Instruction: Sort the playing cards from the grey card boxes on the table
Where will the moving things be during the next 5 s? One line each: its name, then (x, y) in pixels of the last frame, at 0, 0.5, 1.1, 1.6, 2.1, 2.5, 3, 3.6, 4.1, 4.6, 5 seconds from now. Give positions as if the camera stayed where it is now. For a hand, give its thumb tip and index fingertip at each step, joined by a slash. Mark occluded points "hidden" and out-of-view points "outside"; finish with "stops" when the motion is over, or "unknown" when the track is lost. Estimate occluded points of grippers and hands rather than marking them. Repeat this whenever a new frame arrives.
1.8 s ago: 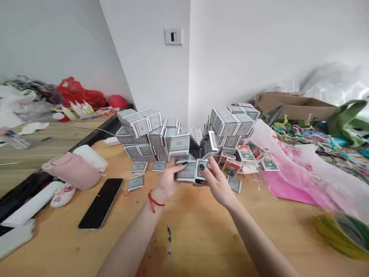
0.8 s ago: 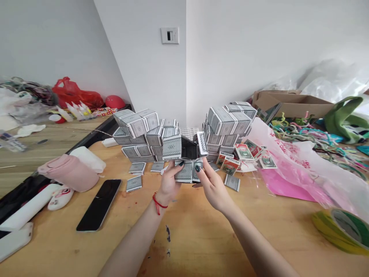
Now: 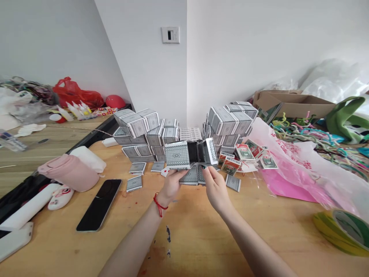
grey box made of folded playing cards: (191, 160) (202, 164) (200, 164) (202, 161) (196, 161) (194, 161) (188, 159) (187, 160) (187, 158) stops
left hand: (186, 170)/(187, 163) (197, 180)/(195, 175) (191, 173)/(190, 163) (194, 170)/(191, 156) (192, 169)/(191, 159) (192, 169)/(191, 161) (190, 168)/(189, 160) (191, 168)/(190, 159) (189, 166)/(190, 156) (190, 165)/(190, 155) (190, 165)/(190, 158)
right hand: (203, 168)/(198, 175) (208, 166)/(201, 168) (204, 167)/(194, 164) (205, 167)/(197, 171) (207, 165)/(198, 159) (204, 168)/(201, 153) (202, 167)/(206, 152) (201, 168)/(204, 154) (200, 176)/(204, 153) (200, 175)/(201, 157) (201, 174)/(199, 156)

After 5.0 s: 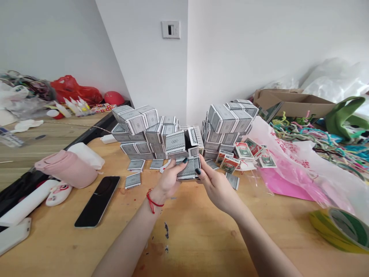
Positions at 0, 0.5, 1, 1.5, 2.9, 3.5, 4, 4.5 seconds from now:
grey box made of folded playing cards: (185, 154) (184, 153) (183, 153) (179, 156) (189, 188) stops
left hand: (188, 163)/(188, 156) (186, 162)/(187, 155) (186, 161)/(184, 149) (196, 168)/(195, 156) (190, 165)/(190, 154) (186, 160)/(187, 157) stops
right hand: (199, 172)/(198, 154) (197, 174)/(197, 154) (195, 173)/(195, 155) (192, 178)/(198, 154) (203, 172)/(202, 154) (205, 168)/(203, 158) (206, 166)/(201, 160) (207, 166)/(203, 162)

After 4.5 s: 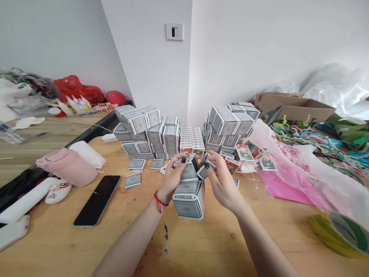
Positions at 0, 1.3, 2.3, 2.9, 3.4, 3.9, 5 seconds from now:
grey box made of folded playing cards: (190, 187) (187, 187) (189, 188) (190, 177) (192, 167) (191, 157) (185, 161)
left hand: (187, 160)/(187, 158) (189, 164)/(189, 157) (192, 169)/(192, 160) (198, 183)/(186, 157) (202, 195)/(210, 183) (177, 155)/(181, 151) (182, 157)/(175, 149)
right hand: (208, 167)/(204, 163) (204, 173)/(200, 171) (203, 176)/(205, 159) (213, 165)/(206, 162) (210, 161)/(199, 162) (207, 168)/(206, 149) (202, 183)/(196, 157)

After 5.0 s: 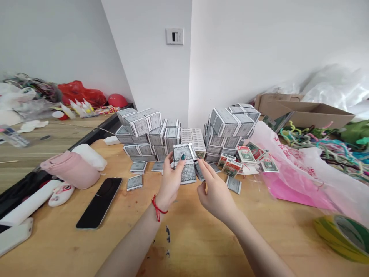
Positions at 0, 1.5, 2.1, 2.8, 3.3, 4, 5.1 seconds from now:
grey box made of folded playing cards: (187, 163) (189, 166) (187, 166) (188, 164) (191, 166) (192, 168) (193, 170)
left hand: (184, 159)/(176, 151) (183, 158)/(188, 157) (183, 158)/(188, 157) (183, 158)/(188, 157) (186, 160)/(191, 161) (187, 161)/(191, 161) (188, 161)/(196, 162)
right hand: (204, 185)/(197, 159) (207, 175)/(197, 162) (203, 179)/(192, 163) (203, 177)/(197, 161) (204, 176)/(198, 164) (204, 177)/(199, 167) (205, 175)/(200, 167)

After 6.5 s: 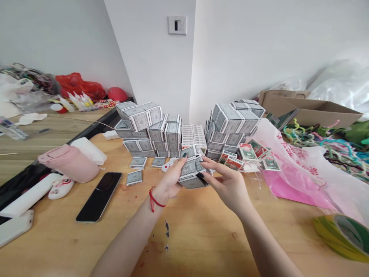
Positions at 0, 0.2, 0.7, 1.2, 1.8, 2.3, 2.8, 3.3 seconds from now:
grey box made of folded playing cards: (192, 166) (192, 167) (192, 167) (192, 167) (190, 166) (189, 166) (191, 164) (197, 175)
left hand: (187, 157)/(194, 157) (187, 157)/(193, 158) (187, 158)/(192, 157) (188, 158)/(192, 159) (187, 157)/(191, 158) (187, 157)/(190, 157) (187, 157)/(186, 153) (196, 163)/(193, 151)
right hand: (204, 175)/(201, 165) (204, 175)/(201, 167) (204, 176)/(201, 167) (204, 174)/(201, 167) (203, 178)/(198, 170) (200, 178)/(195, 170) (206, 172)/(202, 161) (209, 166)/(205, 152)

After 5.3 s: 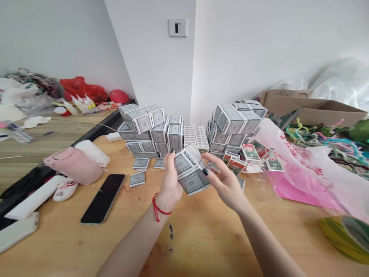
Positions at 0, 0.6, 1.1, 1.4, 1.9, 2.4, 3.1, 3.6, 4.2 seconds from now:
grey box made of folded playing cards: (191, 169) (186, 169) (185, 168) (188, 164) (187, 164) (188, 165) (198, 178) (197, 169) (199, 171)
right hand: (206, 173)/(202, 156) (195, 181)/(192, 163) (202, 175)/(194, 161) (204, 171)/(205, 155) (202, 172)/(193, 159) (203, 169)/(208, 155) (208, 171)/(202, 160) (213, 177)/(207, 162) (218, 176)/(208, 168)

